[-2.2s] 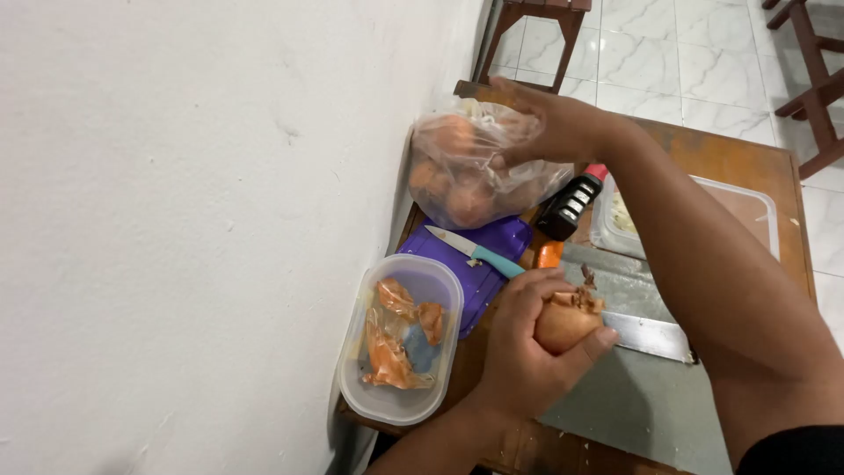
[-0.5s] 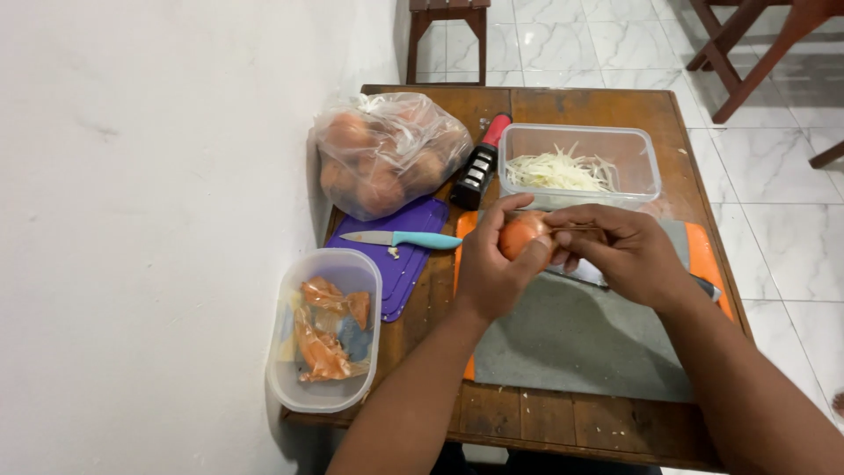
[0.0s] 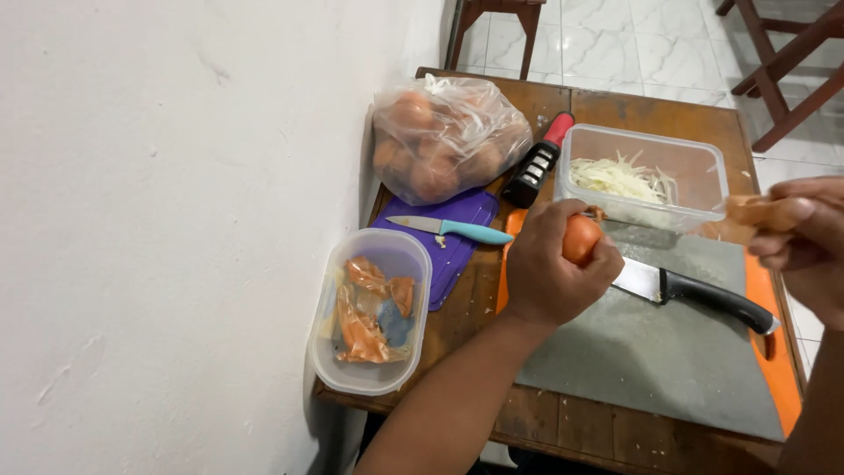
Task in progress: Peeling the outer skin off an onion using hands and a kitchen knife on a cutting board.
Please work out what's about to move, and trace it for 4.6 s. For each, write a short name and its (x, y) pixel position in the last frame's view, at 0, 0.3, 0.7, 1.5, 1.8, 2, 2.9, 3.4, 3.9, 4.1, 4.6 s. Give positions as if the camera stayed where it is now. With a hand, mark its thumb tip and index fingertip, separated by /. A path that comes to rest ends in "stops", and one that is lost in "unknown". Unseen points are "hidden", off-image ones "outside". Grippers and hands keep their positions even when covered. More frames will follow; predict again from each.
onion with long dry stem: (578, 239) (585, 225) (590, 235) (595, 235) (595, 233) (597, 236) (571, 210) (564, 202) (573, 216) (570, 213) hidden
large strip of onion skin: (758, 211) (598, 252) (398, 289) (357, 321) (357, 333) stops
left hand: (599, 244)/(585, 210) (602, 271)/(590, 219) (626, 248)/(624, 230) (605, 238)/(619, 227) (592, 253)/(617, 220) (603, 237)/(628, 216) (599, 209)/(585, 177) (602, 208)/(581, 167) (618, 217)/(577, 177) (614, 208)/(573, 172) (547, 207)/(552, 179)
right hand: (792, 202)/(777, 188) (653, 245)/(603, 222) (409, 284)/(377, 278) (373, 310)/(349, 324) (379, 302)/(333, 302) (362, 318)/(330, 295) (637, 283)/(628, 281) (557, 340)/(555, 339) (599, 278)/(603, 278) (596, 279)/(591, 271) (518, 274)/(523, 272)

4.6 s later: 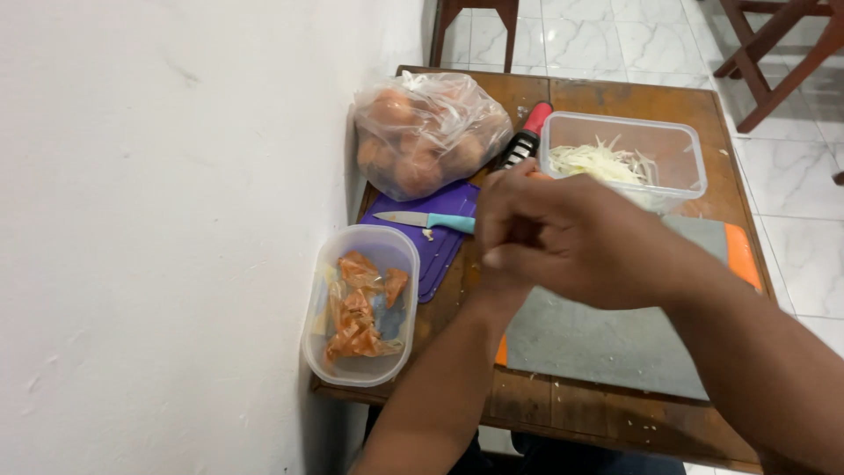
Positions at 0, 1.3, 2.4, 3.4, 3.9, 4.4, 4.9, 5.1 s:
clear plastic tub of onion peels: (361, 305) (361, 305) (341, 296) (315, 302) stops
left hand: (525, 195)/(529, 167) (615, 219)/(610, 193) (618, 234)/(603, 197) (610, 229)/(597, 185) (610, 233)/(600, 189) (605, 231)/(601, 194) (607, 233)/(598, 193) (602, 226)/(596, 191)
right hand: (493, 257)/(496, 255) (427, 372)/(403, 377) (365, 325)/(379, 313) (452, 243)/(452, 243) (383, 247)/(375, 257) (467, 265)/(470, 276) (368, 247)/(362, 246) (372, 277)/(374, 280)

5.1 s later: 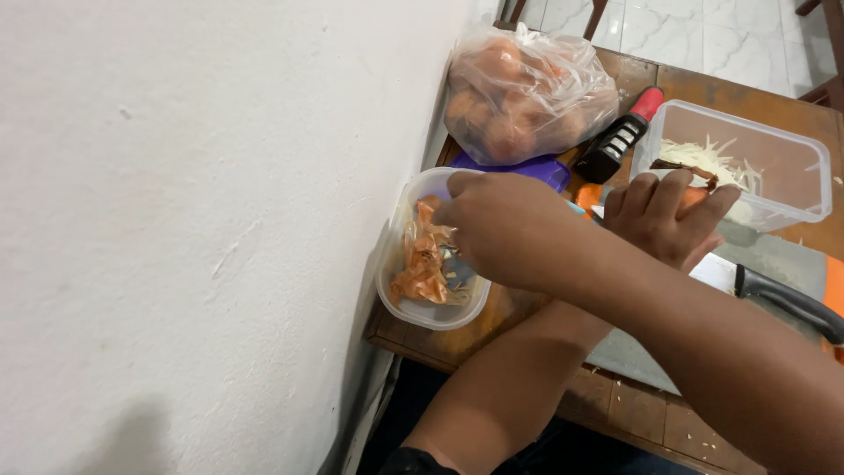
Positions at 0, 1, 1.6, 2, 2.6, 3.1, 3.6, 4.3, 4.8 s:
onion with long dry stem: (691, 202) (525, 191) (540, 144) (678, 166) (687, 228) (683, 243) (704, 227) (696, 239) (709, 258)
left hand: (707, 232)/(726, 191) (547, 170)/(533, 139) (537, 109)/(541, 64) (707, 169)/(681, 114) (688, 209)/(701, 185) (711, 224)/(697, 239) (722, 246)/(730, 190) (711, 236)/(712, 211) (751, 261)/(754, 238)
right hand: (463, 238)/(462, 241) (533, 301)/(531, 304) (477, 249)/(473, 258) (769, 214)/(764, 198) (726, 238)/(716, 218) (777, 226)/(770, 236) (774, 245)/(784, 293) (814, 225)/(787, 242) (746, 245)/(751, 252)

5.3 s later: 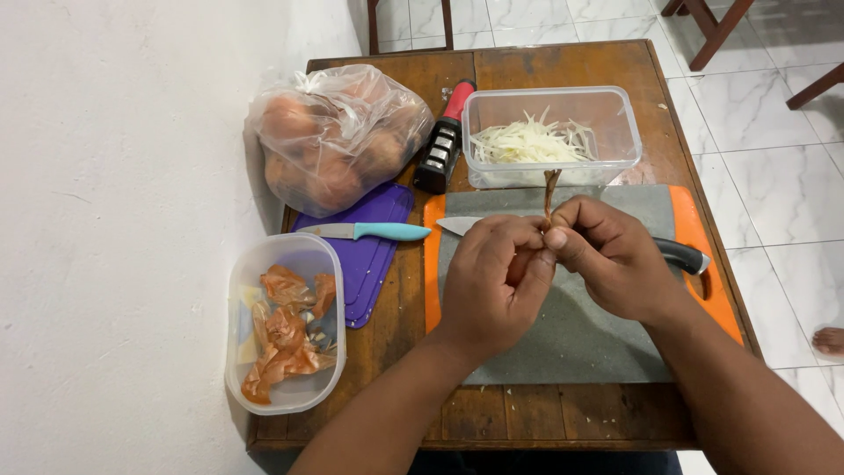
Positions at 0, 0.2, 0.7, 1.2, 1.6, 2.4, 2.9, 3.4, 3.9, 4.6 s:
onion with long dry stem: (522, 264) (523, 263) (526, 260) (527, 263) (515, 262) (512, 277) (515, 290) (523, 285) (531, 247) (515, 238)
left hand: (549, 247)/(543, 247) (542, 255)/(535, 250) (534, 237)/(537, 233) (539, 231)/(526, 234) (513, 222)/(519, 230) (510, 225)/(502, 231) (521, 232)/(523, 237) (533, 235)/(526, 234) (559, 284)/(545, 209) (542, 264)/(530, 195)
right hand: (553, 230)/(556, 248) (557, 232)/(560, 252) (546, 249)/(539, 230) (540, 240)/(541, 239) (539, 235)/(539, 244) (538, 254)/(523, 235) (536, 253)/(536, 265) (547, 236)/(545, 255) (589, 211)/(579, 220) (574, 219)/(569, 215)

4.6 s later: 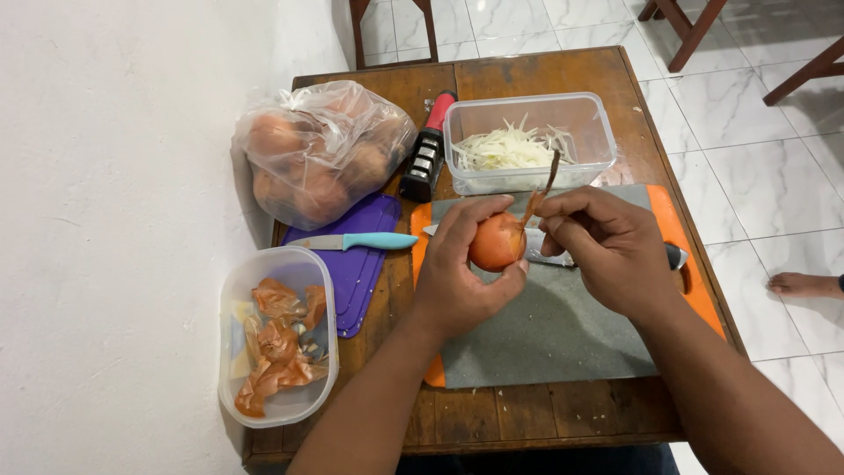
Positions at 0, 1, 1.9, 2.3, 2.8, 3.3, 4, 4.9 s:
onion with long dry stem: (496, 241) (505, 254) (499, 243) (499, 239) (511, 242) (486, 230) (486, 245) (478, 241)
left hand: (523, 266)/(508, 200) (538, 281)/(520, 228) (517, 264)/(508, 201) (535, 262)/(501, 201) (544, 279)/(511, 208) (492, 250)/(484, 199) (443, 224)/(496, 205) (457, 214)/(482, 203)
right hand: (552, 221)/(547, 218) (552, 229)/(554, 243) (534, 246)/(560, 252) (531, 232)/(540, 234) (554, 228)/(551, 228) (584, 222)/(585, 204) (501, 272)/(512, 262) (511, 265)/(516, 232)

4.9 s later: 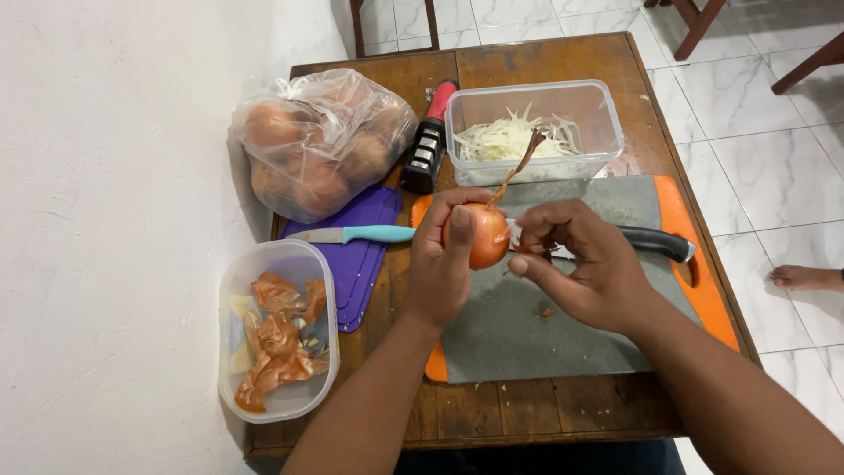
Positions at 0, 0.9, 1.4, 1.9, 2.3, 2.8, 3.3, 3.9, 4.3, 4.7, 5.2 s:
onion with long dry stem: (480, 235) (426, 218) (481, 240) (490, 244) (490, 239) (445, 228) (473, 228) (491, 229) (460, 215) (477, 229) (494, 248)
small flake of onion skin: hidden hidden hidden hidden hidden (525, 249) (515, 266) (515, 279) stops
left hand: (458, 208)/(484, 196) (373, 189)/(420, 181) (453, 202)/(487, 195) (465, 205)/(497, 205) (521, 243)/(495, 197) (446, 208)/(441, 190) (466, 206)/(469, 197) (490, 219)/(478, 196) (430, 200)/(428, 180) (460, 205)/(460, 175) (497, 220)/(503, 196)
right hand: (514, 260)/(520, 226) (528, 239)/(525, 245) (509, 274)/(512, 215) (501, 275)/(515, 248) (515, 258)/(518, 248) (542, 259)/(541, 258) (537, 265)/(525, 255) (513, 258)/(524, 247) (511, 274)/(520, 272) (499, 296)/(509, 282) (530, 232)/(540, 229)

